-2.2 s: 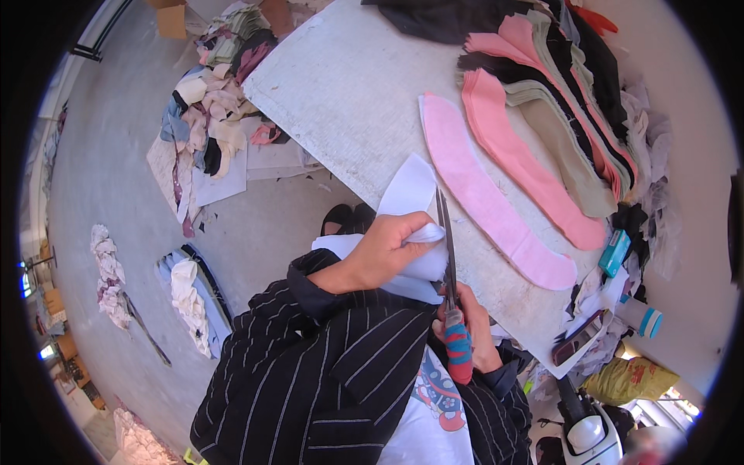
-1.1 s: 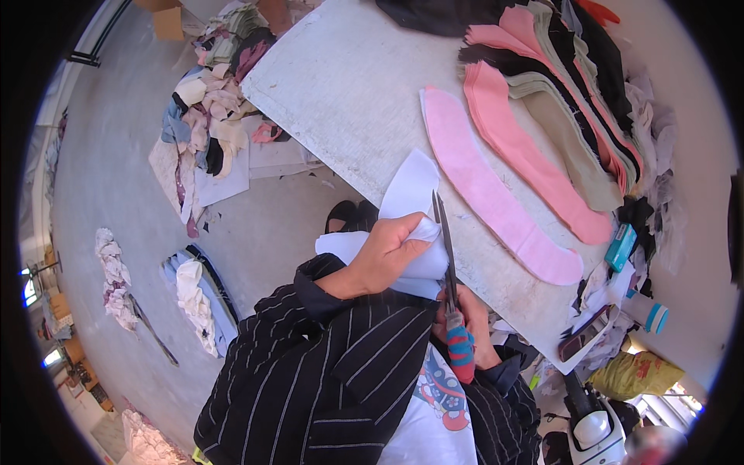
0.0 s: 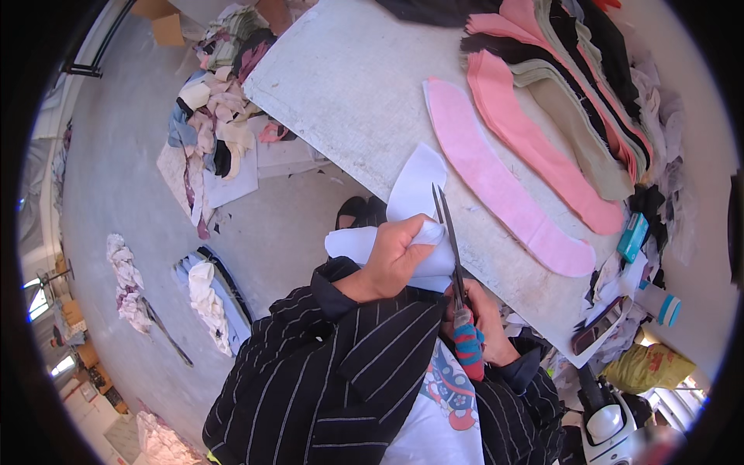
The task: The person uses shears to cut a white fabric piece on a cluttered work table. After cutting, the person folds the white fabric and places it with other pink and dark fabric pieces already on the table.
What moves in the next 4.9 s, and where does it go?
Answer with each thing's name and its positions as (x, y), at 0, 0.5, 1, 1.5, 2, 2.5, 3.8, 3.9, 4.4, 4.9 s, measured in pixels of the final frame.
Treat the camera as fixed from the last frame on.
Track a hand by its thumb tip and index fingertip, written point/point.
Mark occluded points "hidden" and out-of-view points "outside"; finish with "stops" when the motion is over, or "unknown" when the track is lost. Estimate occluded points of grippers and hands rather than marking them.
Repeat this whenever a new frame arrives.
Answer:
left hand: (432, 241)/(436, 237) (430, 239)/(435, 236) (433, 243)/(436, 236) (433, 246)/(437, 245) (437, 241)/(436, 235) (434, 241)/(437, 238) (431, 226)/(432, 227) (432, 228)/(434, 228) (432, 233)/(434, 235) (427, 221)/(428, 225)

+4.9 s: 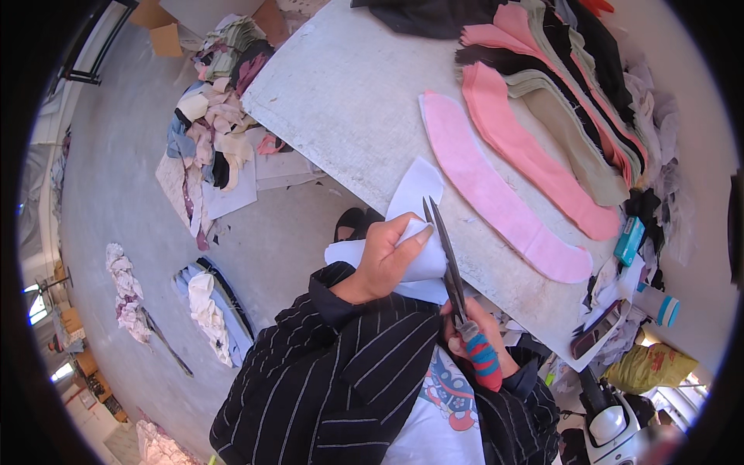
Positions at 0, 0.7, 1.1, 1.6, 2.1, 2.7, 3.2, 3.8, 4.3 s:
large shears with red and blue handle: (459, 308) (463, 304) (461, 306) (476, 299) (457, 279) (479, 279) (469, 283) (449, 295) (449, 291)
white curved fabric piece: (428, 250) (426, 229) (426, 250) (416, 235) (398, 220) (394, 214) (406, 221) (405, 241) (408, 238)
left hand: (424, 234)/(426, 238) (434, 234)/(438, 244) (429, 237)/(433, 242) (406, 213)/(420, 213) (375, 175)/(397, 184) (382, 173)/(370, 149) (415, 208)/(408, 196) (407, 215)/(418, 211) (413, 216)/(421, 210)
right hand: (439, 344)/(442, 311) (442, 341)/(451, 316) (438, 340)/(449, 309) (450, 333)/(456, 300) (441, 309)/(460, 270) (456, 301)/(485, 268) (450, 310)/(474, 274) (445, 324)/(457, 285) (439, 321)/(455, 280)

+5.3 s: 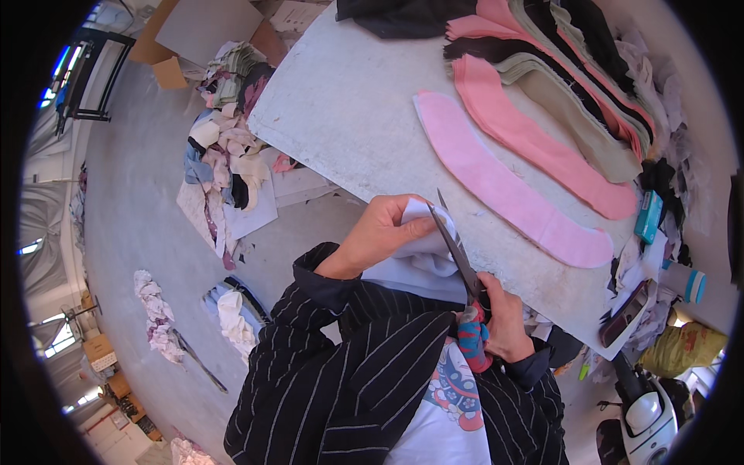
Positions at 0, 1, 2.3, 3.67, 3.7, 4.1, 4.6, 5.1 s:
large shears with red and blue handle: (472, 288) (469, 295) (468, 294) (471, 297) (471, 297) (470, 298) (467, 304) (472, 299)
white curved fabric piece: (427, 242) (431, 243) (435, 244) (444, 251) stops
left hand: (434, 223)/(440, 216) (436, 226)/(444, 221) (434, 226)/(435, 224) (444, 236)/(447, 231) (444, 236)/(447, 231) (445, 238)/(449, 232) (444, 237)/(448, 239) (446, 244)/(449, 233)
right hand: (456, 320)/(476, 275) (452, 326)/(467, 283) (451, 321)/(467, 281) (453, 327)/(469, 285) (453, 326)/(470, 284) (451, 330)/(468, 288) (455, 331)/(463, 303) (461, 324)/(473, 289)

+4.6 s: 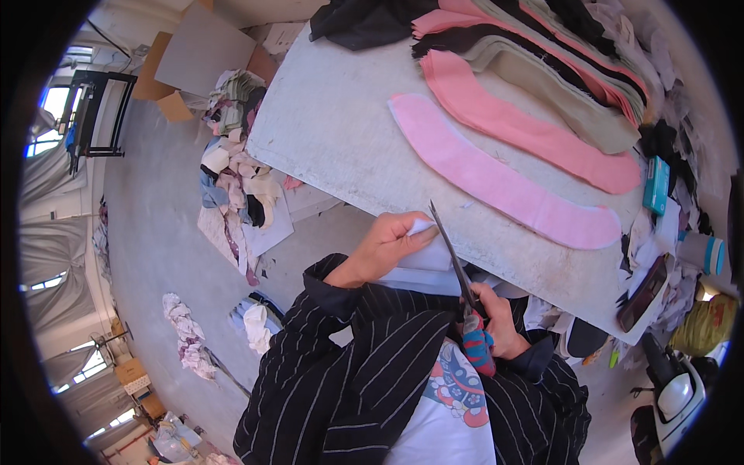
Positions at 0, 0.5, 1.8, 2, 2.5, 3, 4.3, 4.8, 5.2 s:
large shears with red and blue handle: (467, 298) (471, 292) (467, 291) (469, 284) (488, 275) stops
white curved fabric piece: (429, 252) (432, 250) (432, 255) (433, 237) (447, 230) (446, 229) (443, 232) (442, 238) (445, 241)
left hand: (430, 232)/(437, 234) (429, 239)/(435, 228) (428, 238)/(434, 230) (430, 235)/(431, 233) (445, 204)/(452, 205) (450, 212)/(456, 207) (448, 209)/(456, 211) (444, 219)/(454, 218) (445, 222)/(454, 223)
right hand: (457, 326)/(464, 296) (462, 318)/(471, 281) (455, 321)/(465, 280) (457, 310)/(466, 273) (471, 302)/(470, 265) (470, 313)/(477, 270) stops

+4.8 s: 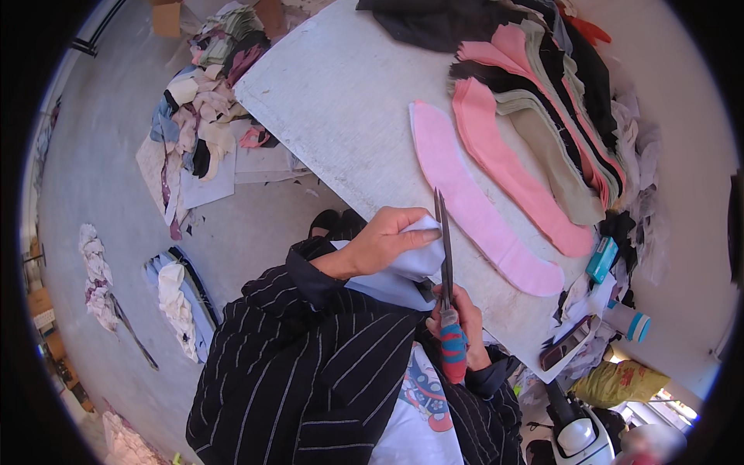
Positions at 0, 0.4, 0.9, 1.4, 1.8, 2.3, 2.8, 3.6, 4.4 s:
white curved fabric piece: (422, 253) (421, 257) (420, 257) (418, 262) (419, 265) (418, 266) (421, 270) (417, 274) (415, 270)
left hand: (432, 237)/(436, 238) (429, 239)/(433, 242) (432, 235)/(425, 239) (427, 240)/(422, 244) (427, 243)/(421, 247) (429, 242)/(421, 254) (430, 248)/(427, 257) (426, 253)/(421, 262) (423, 248)/(421, 257)
right hand: (421, 324)/(435, 288) (424, 327)/(437, 291) (422, 328)/(434, 290) (426, 332)/(433, 299) (421, 336)/(434, 297) (422, 336)/(434, 298) (424, 339)/(437, 300) (431, 334)/(441, 299) (426, 331)/(436, 289)

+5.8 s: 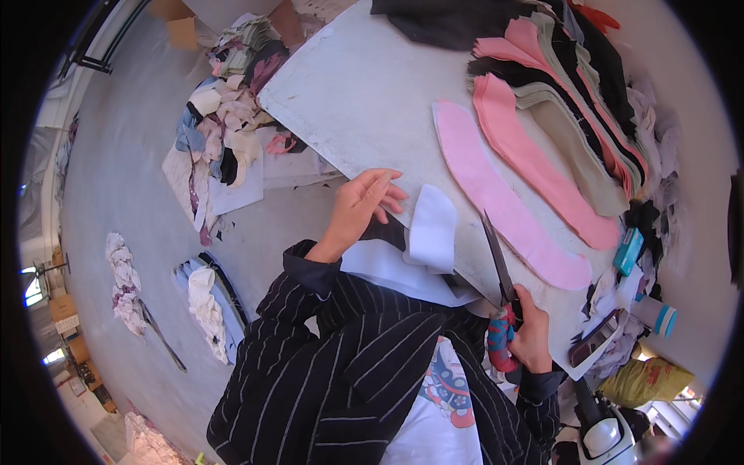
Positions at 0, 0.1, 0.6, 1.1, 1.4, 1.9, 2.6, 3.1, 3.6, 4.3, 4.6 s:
large shears with red and blue handle: (507, 298) (509, 304) (555, 319) (588, 313) stops
white curved fabric piece: (431, 229) (431, 229) (413, 222) (392, 214) (366, 224) (376, 225) (398, 253) (398, 253) (398, 253) (390, 290) (409, 282)
stack of white curved fabric pieces: (401, 273) (401, 273) (401, 273) (401, 273) (401, 273) (388, 275) (403, 286) (413, 304) (406, 283) (392, 316) (404, 299)
left hand: (385, 178)/(396, 177) (399, 192)/(391, 175) (397, 194)/(386, 189) (368, 193)/(359, 175) (340, 213)/(331, 198) (356, 211)/(351, 187) (337, 283)/(355, 270) (354, 291)/(360, 278) (348, 247)/(350, 239) (333, 269)/(339, 254) (347, 259)/(351, 244)
right hand: (496, 317)/(513, 287) (498, 323)/(515, 294) (536, 331)/(560, 314) (575, 332)/(595, 318) (555, 326)/(575, 309) (451, 315)/(446, 296) (455, 322)/(462, 316) (456, 335)/(462, 326) (456, 319)/(464, 310) (452, 360)/(461, 346) (465, 341)/(475, 327)

